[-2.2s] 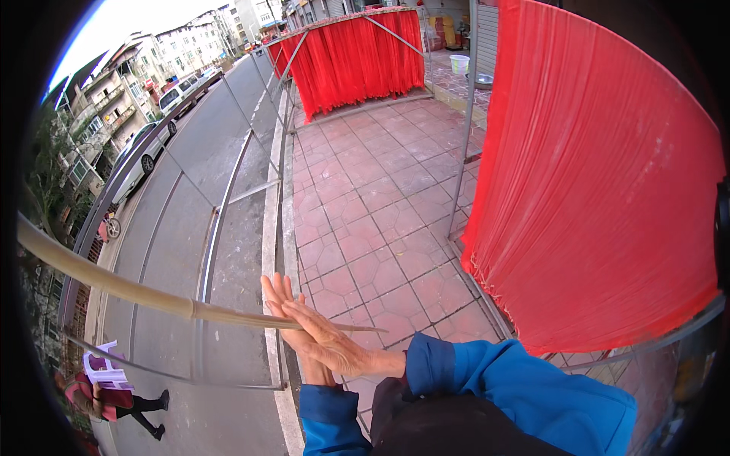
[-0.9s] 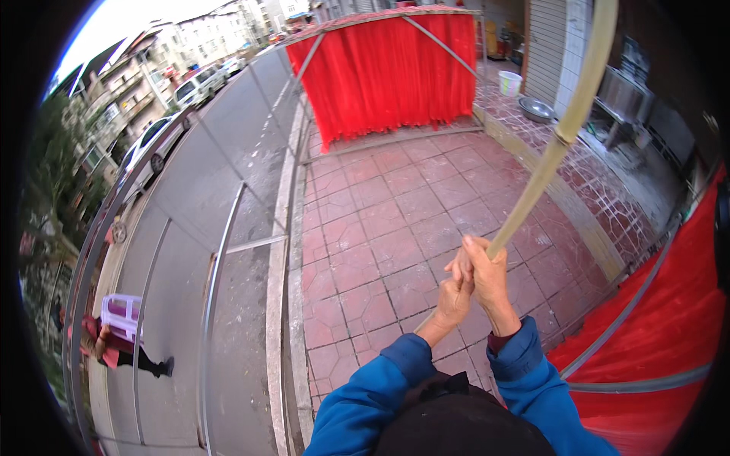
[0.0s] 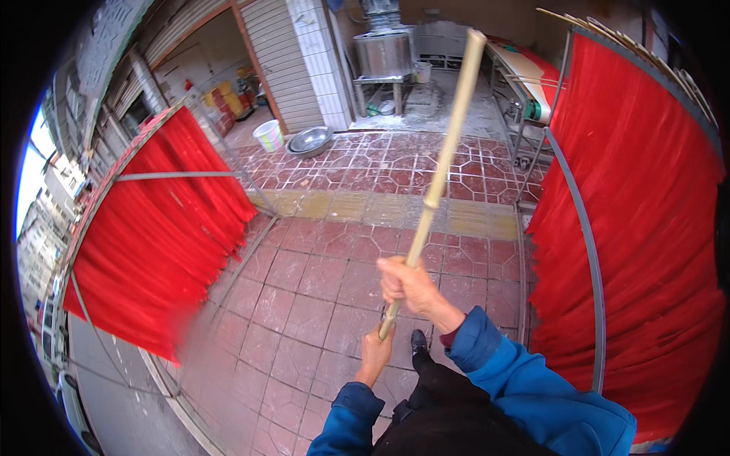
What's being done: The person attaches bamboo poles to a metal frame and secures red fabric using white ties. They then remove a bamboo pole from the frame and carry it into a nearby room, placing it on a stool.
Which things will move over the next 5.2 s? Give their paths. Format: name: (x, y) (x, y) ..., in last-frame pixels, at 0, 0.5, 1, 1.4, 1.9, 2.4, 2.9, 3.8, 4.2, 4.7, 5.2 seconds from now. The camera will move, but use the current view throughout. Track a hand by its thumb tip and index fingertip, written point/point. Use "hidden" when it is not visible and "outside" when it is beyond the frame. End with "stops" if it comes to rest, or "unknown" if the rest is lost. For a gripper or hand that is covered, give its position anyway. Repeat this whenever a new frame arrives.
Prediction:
bamboo pole: (431, 203) (389, 64) (378, 57) (308, 81) (287, 67) (265, 64) (239, 78) (212, 99) (192, 113) (179, 117) (179, 121)
left hand: (388, 330)/(385, 331) (344, 232)/(342, 235) (339, 128)/(338, 125) (312, 98)/(315, 99) (277, 88)/(277, 90) (247, 90)/(245, 90) (221, 100)/(218, 102) (204, 112)/(203, 113) (191, 118)/(192, 120) (181, 123)/(183, 123) (174, 128)/(174, 129)
right hand: (381, 263)/(402, 284) (341, 136)/(353, 149) (333, 105)/(336, 112) (306, 98)/(310, 92) (280, 80)/(275, 85) (252, 87)/(248, 91) (225, 100)/(221, 104) (205, 111)/(204, 115) (192, 120)/(190, 123) (183, 122)/(181, 126) (175, 128)/(173, 132)

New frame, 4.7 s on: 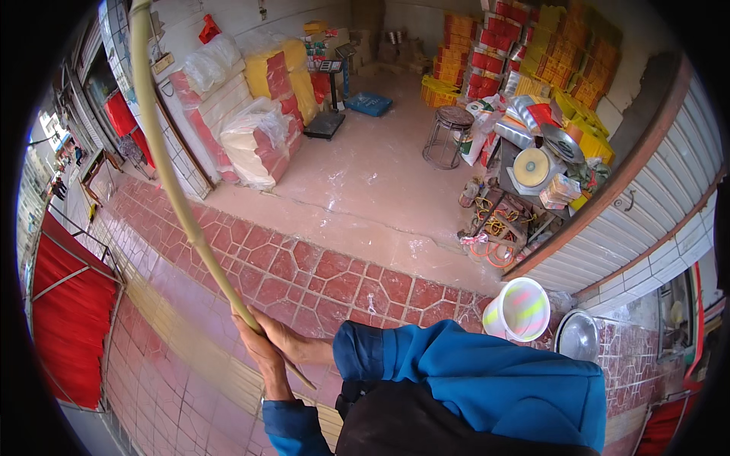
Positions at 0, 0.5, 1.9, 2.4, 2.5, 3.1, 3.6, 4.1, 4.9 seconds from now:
bamboo pole: (196, 239) (185, 199) (89, 174) (78, 189) (78, 190) (70, 186) (73, 179) (78, 175) (84, 153)
left hand: (234, 313)/(238, 293) (167, 251)/(170, 245) (95, 194)/(100, 193) (83, 192)/(87, 188) (82, 189)/(85, 187) (82, 185)/(84, 185) (83, 179)/(85, 178) (82, 176)/(84, 175) (85, 163)/(87, 163)
right hand: (250, 304)/(235, 310) (173, 245)/(167, 257) (97, 194)/(101, 191) (87, 194)/(88, 189) (85, 193)/(87, 187) (80, 192)/(81, 183) (80, 182)/(81, 175) (80, 181)/(82, 174) (83, 163)/(84, 161)

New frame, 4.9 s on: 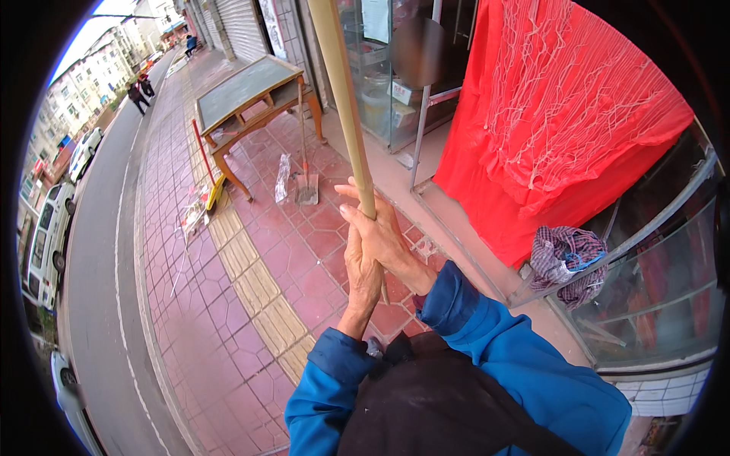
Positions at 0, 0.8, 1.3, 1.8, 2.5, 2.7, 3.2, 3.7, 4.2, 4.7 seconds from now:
bamboo pole: (349, 120) (449, 82) (469, 95) (634, 181) (633, 398) (625, 440) hidden hidden hidden hidden
left hand: (374, 231)/(368, 210) (390, 127)/(392, 118) (417, 143)/(416, 148) (434, 209)/(436, 211) (510, 369)/(509, 370) (540, 402)/(536, 403) outside outside unknown
right hand: (343, 215)/(341, 189) (376, 94)/(372, 91) (410, 88)/(408, 87) (464, 142)/(460, 141) (560, 334)/(551, 333) (593, 382)/(588, 378) outside unknown

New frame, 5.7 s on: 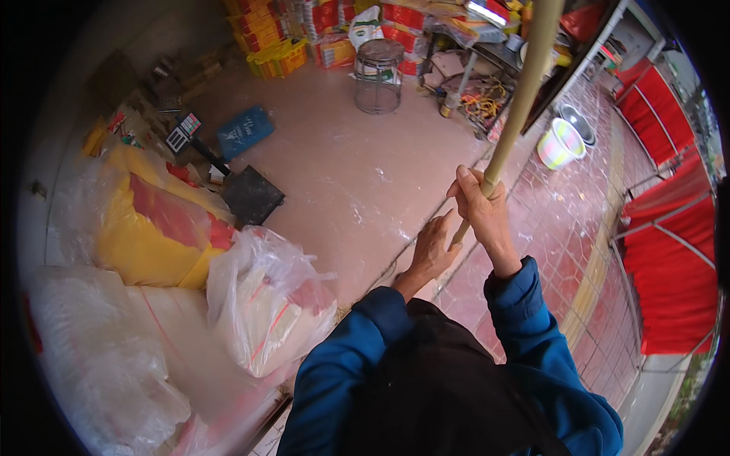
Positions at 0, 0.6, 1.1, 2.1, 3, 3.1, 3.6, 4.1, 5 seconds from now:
bamboo pole: (526, 91) (374, 36) (366, 40) (420, 32) (400, 22) (403, 21) (368, 33) (409, 45) (427, 40)
round metal stool with patterned brown seat: (380, 55) (380, 55) (380, 55) (383, 58) (379, 53) (377, 52) (358, 50) (379, 60) (381, 49)
left hand: (454, 243)/(450, 218) (372, 140)/(371, 142) (369, 70)/(370, 80) (363, 55)/(359, 56) (364, 52)/(359, 57) (361, 51)/(357, 56) (344, 49)/(342, 56) (367, 52)/(364, 52) (365, 43)/(363, 44)
right hand: (461, 170)/(452, 197) (403, 95)/(400, 98) (395, 74)/(396, 72) (411, 52)/(413, 55) (399, 44)/(402, 48) (398, 43)/(401, 47) (375, 48)/(379, 47) (401, 63)/(404, 65) (402, 51)/(404, 57)

